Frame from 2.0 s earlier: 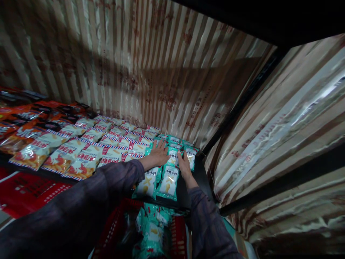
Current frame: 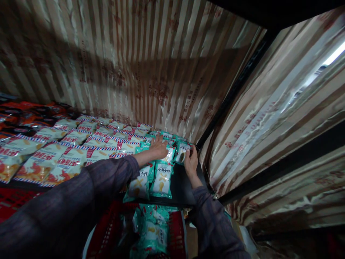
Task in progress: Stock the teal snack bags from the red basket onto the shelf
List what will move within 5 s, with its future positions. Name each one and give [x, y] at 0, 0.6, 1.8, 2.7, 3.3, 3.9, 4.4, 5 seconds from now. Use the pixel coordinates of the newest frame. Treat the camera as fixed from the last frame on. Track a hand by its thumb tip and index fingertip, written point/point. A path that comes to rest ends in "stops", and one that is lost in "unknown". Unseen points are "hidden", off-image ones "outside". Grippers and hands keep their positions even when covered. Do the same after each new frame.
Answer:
teal snack bag: hidden hidden hidden hidden hidden [144, 224] [144, 216] [138, 222]
left hand: [167, 151]/[167, 142] [184, 154]/[184, 144] [182, 153]/[181, 145] [183, 154]/[183, 145] [157, 229]/[165, 207] [139, 237]/[145, 224] [148, 210]/[149, 204] [142, 215]/[141, 210]
right hand: [188, 150]/[191, 145] [188, 148]/[193, 144] [183, 146]/[184, 145] [189, 148]/[194, 145] [161, 227]/[158, 207] [150, 233]/[154, 216] [148, 214]/[152, 202] [140, 231]/[140, 218]

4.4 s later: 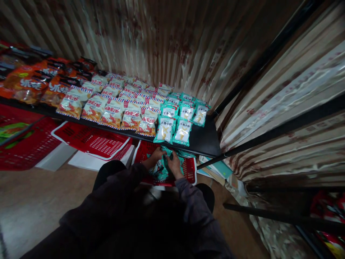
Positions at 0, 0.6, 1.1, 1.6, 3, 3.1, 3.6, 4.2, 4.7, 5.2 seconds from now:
teal snack bag: [164, 156] [161, 158] [157, 162] [161, 165] [161, 171] [162, 172] [162, 175] [169, 168] [164, 168] [156, 156]
left hand: [168, 153]/[168, 149] [163, 154]/[162, 152] [153, 158]/[153, 154] [158, 154]/[158, 151] [164, 151]/[161, 155] [165, 152]/[162, 156] [164, 156]/[162, 159] [166, 172]/[165, 163] [162, 169]/[161, 162] [155, 158]/[154, 156]
right hand: [167, 156]/[170, 150] [162, 163]/[162, 157] [165, 168]/[164, 161] [173, 166]/[173, 164] [178, 169]/[179, 163] [178, 164]/[179, 159] [178, 160]/[178, 160] [184, 156]/[184, 157] [180, 154]/[179, 155] [167, 170]/[169, 167]

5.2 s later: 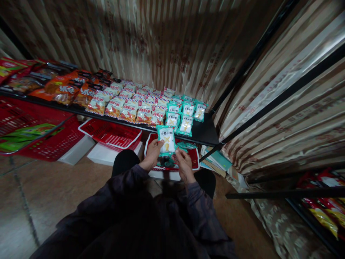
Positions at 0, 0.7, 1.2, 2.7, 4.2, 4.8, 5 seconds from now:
teal snack bag: [167, 140] [168, 144] [170, 147] [170, 150] [173, 148] [171, 150] [171, 151]
right hand: [175, 150]/[176, 150] [174, 151]/[177, 154] [176, 153]/[178, 154] [166, 165]/[163, 168] [183, 158]/[184, 161] stops

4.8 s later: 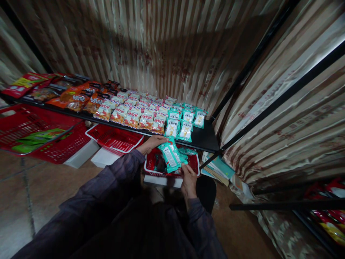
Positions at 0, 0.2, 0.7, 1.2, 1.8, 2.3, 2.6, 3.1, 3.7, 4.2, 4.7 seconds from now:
teal snack bag: [171, 155] [170, 155] [170, 154] [170, 155] [172, 154] [173, 154] [172, 156] [172, 157] [174, 161] [181, 160] [185, 157]
left hand: [170, 141]/[168, 141] [169, 141]/[167, 142] [166, 140]/[164, 141] [167, 141]/[164, 144] [170, 140]/[166, 143] [173, 140]/[170, 140] [174, 142]/[171, 142] [173, 143]/[171, 144] [173, 148]/[173, 148] [180, 146]/[176, 147] [183, 160]/[181, 147]
right hand: [182, 164]/[182, 167] [182, 164]/[181, 167] [182, 162]/[181, 165] [183, 163]/[182, 165] [186, 164]/[186, 153] [186, 167]/[181, 155] [183, 169]/[178, 156] [178, 170]/[177, 160] [172, 171]/[180, 158] [184, 166]/[183, 160] [188, 163]/[186, 157]

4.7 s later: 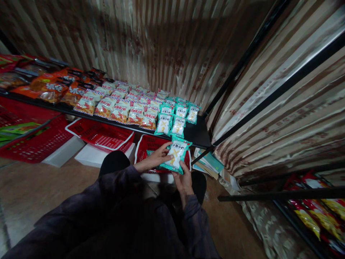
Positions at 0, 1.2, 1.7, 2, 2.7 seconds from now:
teal snack bag: [176, 155] [198, 132] [197, 121] [195, 117] [192, 117]
left hand: [174, 158]/[173, 145] [191, 139]/[191, 128] [193, 132]/[193, 122] [192, 127]/[190, 120] [192, 127]/[193, 121]
right hand: [179, 161]/[178, 155] [197, 137]/[198, 134] [198, 125]/[198, 124] [196, 122]/[196, 120] [193, 123]/[192, 124]

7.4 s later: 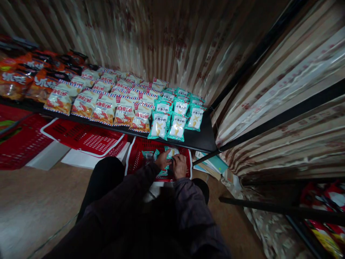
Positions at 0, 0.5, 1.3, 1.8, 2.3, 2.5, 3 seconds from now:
teal snack bag: [170, 155] [163, 159] [158, 171] [157, 173] [156, 168] [158, 168] [159, 165]
right hand: [175, 160]/[171, 157] [170, 165]/[169, 164] [168, 160]/[169, 158] [168, 162]/[168, 160] [159, 173]/[162, 161] [160, 173]/[162, 162] [161, 169]/[165, 159]

